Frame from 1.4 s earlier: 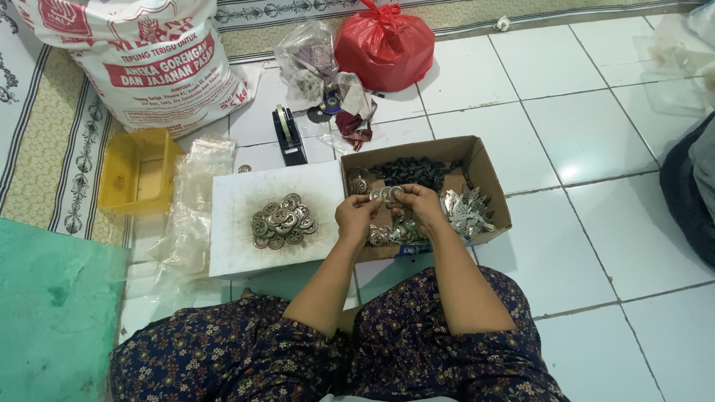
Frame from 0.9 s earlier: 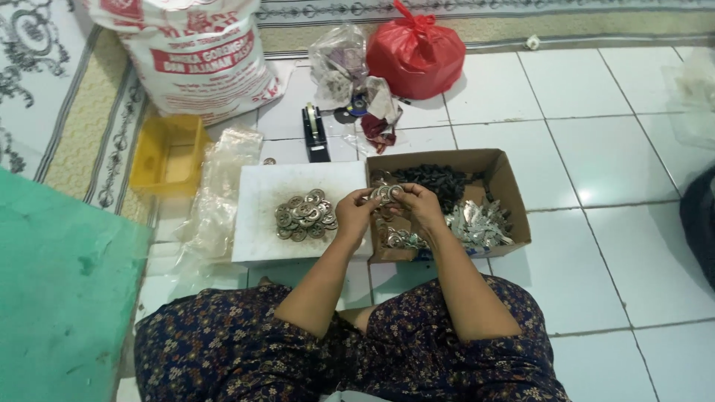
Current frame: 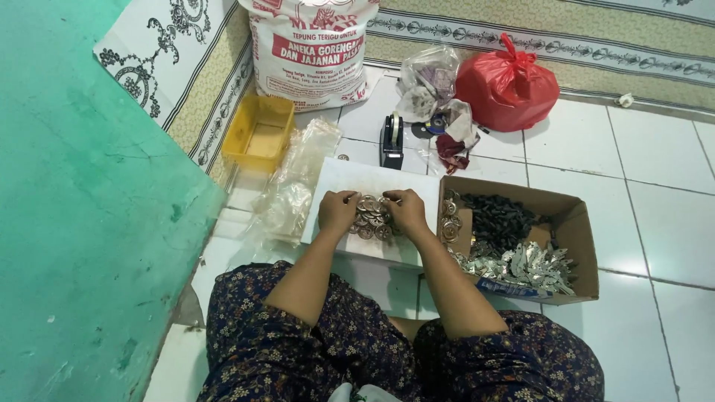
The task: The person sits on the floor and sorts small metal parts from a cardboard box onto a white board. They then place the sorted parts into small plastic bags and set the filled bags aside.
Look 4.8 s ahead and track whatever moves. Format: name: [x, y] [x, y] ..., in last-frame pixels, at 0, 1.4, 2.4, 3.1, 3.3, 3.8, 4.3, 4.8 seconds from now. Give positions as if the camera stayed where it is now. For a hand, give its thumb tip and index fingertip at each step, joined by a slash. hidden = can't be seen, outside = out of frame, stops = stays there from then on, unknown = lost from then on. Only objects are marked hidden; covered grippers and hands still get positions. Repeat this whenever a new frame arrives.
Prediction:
small clear plastic bag: hidden [269, 231] [345, 198] [366, 202] [353, 220] [339, 189] [329, 192] [340, 200]
left hand: [358, 196]/[354, 196] [257, 245]/[264, 236] [293, 217]/[296, 205] [374, 198]/[353, 193] [363, 190]/[353, 196] [326, 198]/[322, 176] [321, 198]/[309, 189] [328, 212]/[342, 216]
right hand: [384, 203]/[384, 194] [277, 241]/[281, 240] [361, 151]/[362, 147] [366, 204]/[378, 190] [353, 209]/[359, 199] [343, 209]/[354, 192] [332, 204]/[336, 180] [356, 195]/[361, 159]

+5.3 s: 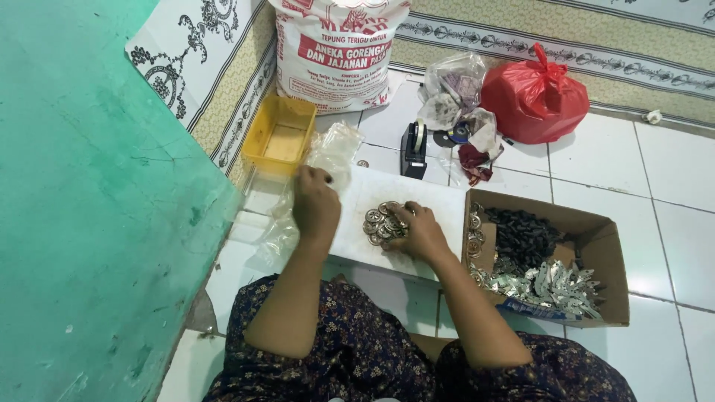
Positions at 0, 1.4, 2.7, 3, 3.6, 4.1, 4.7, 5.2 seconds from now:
small clear plastic bag: [335, 179] [384, 192] [398, 221] [399, 225] [401, 222] [396, 220] [404, 218] [391, 221]
pile of round metal discs: [387, 224] [421, 251] stops
left hand: [324, 193]/[329, 184] [364, 194]/[363, 187] [389, 210]/[384, 209] [391, 211]/[385, 209] [394, 206]/[389, 203] [390, 203]/[392, 202] [400, 218]/[389, 207] [383, 212]/[375, 207]
right hand: [387, 250]/[390, 211] [430, 186]/[432, 174] [403, 222]/[402, 202] [406, 230]/[399, 212] [410, 211]/[408, 183] [399, 212]/[396, 182] [396, 215]/[403, 195] [408, 209]/[411, 197]

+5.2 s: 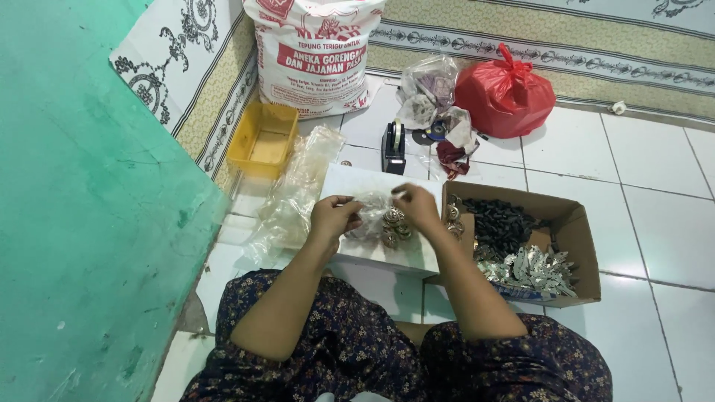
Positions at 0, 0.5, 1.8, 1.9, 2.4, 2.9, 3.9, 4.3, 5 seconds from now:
small clear plastic bag: [370, 214] [374, 217] [365, 222] [362, 224] [373, 215] [373, 224] [365, 227] [363, 228] [352, 216]
pile of round metal discs: [394, 226] [392, 234] [389, 238] [389, 238] [390, 233] [390, 228] [373, 196] [365, 234] [373, 210]
left hand: [361, 205]/[354, 202] [370, 207]/[362, 196] [359, 195]/[358, 195] [358, 195]/[357, 196] [361, 192]/[362, 193] [363, 213]/[356, 211] [357, 198]/[353, 199] [354, 197]/[351, 197] [336, 204]/[332, 202]
right hand: [387, 203]/[389, 192] [390, 217]/[391, 213] [369, 195]/[363, 182] [365, 203]/[358, 189] [380, 260]/[387, 222] [394, 236]/[392, 217] [373, 204]/[368, 181] [364, 208]/[357, 182] [378, 198]/[373, 185]

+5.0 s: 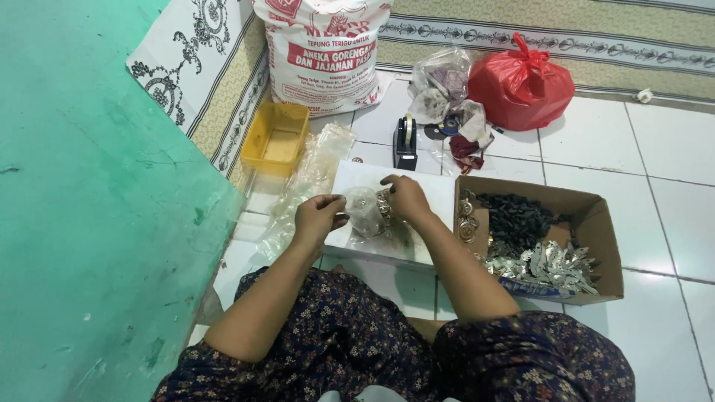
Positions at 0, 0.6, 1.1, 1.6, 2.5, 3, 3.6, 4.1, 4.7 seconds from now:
small clear plastic bag: [363, 213] [373, 215] [369, 222] [377, 219] [352, 218] [353, 220] [358, 220] [372, 225] [373, 223]
pile of round metal discs: [384, 208] [394, 214] [372, 196] [403, 213] [382, 216] [378, 213] [397, 207] [385, 191] [377, 197]
left hand: [346, 201]/[342, 200] [360, 201]/[356, 201] [358, 197]/[356, 199] [365, 205]/[361, 204] [335, 203]/[333, 203] [338, 204]/[336, 204] [348, 201]/[348, 202] [372, 193]/[371, 193] [365, 195]/[363, 190]
right hand: [390, 196]/[385, 183] [401, 199]/[393, 193] [377, 201]/[363, 183] [406, 208]/[397, 192] [401, 222]/[403, 208] [369, 222]/[381, 203] [386, 212]/[396, 200] [383, 201]/[387, 179] [379, 211]/[375, 193]

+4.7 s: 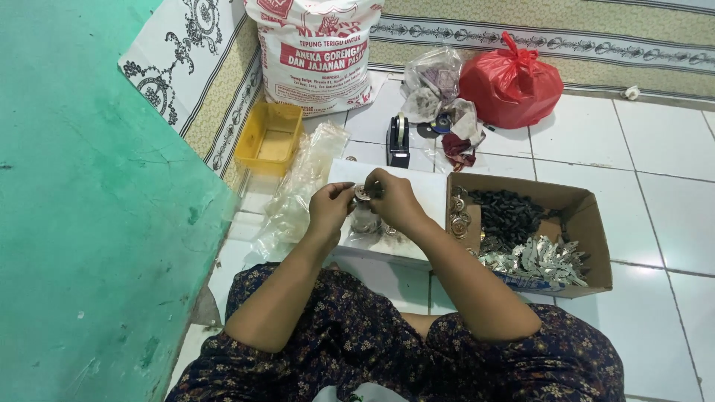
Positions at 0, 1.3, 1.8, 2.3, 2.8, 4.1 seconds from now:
small clear plastic bag: [364, 218] [324, 205] [323, 208] [345, 201] [366, 207] [389, 210]
pile of round metal discs: [368, 192] [321, 217] [320, 222] [342, 212] [364, 219] [385, 239]
left hand: [356, 190]/[355, 185] [315, 185]/[307, 176] [317, 184]/[310, 175] [336, 183]/[331, 175] [359, 185]/[353, 176] [381, 185]/[367, 165]
right hand: [370, 205]/[366, 188] [373, 219]/[371, 207] [367, 234]/[350, 216] [370, 230]/[368, 226] [408, 176]/[414, 162] [407, 169]/[410, 162]

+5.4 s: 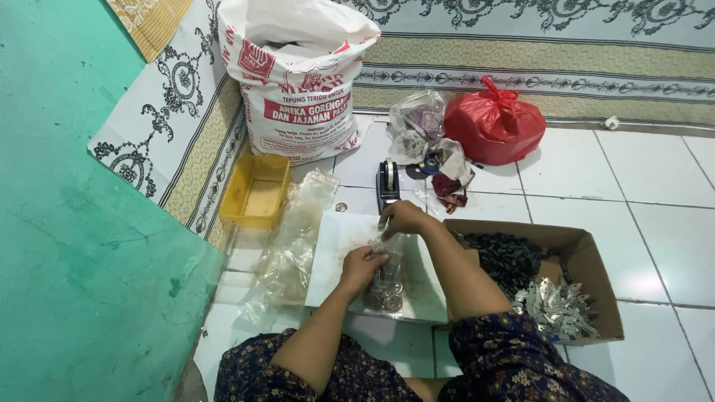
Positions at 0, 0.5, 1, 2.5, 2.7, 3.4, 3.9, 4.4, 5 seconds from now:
left hand: [390, 256]/[385, 256] [381, 250]/[381, 254] [382, 250]/[378, 241] [366, 231]/[374, 223] [378, 247]/[368, 238] [377, 250]/[371, 254] [391, 279]/[385, 251] [393, 284]/[384, 255] [390, 282]/[382, 257]
right hand: [380, 242]/[379, 223] [373, 187]/[377, 182] [402, 205]/[403, 201] [390, 243]/[393, 232] [390, 242]/[400, 224] [401, 253]/[393, 248] [396, 276]/[388, 253] [395, 279]/[387, 257] [392, 279]/[383, 261]

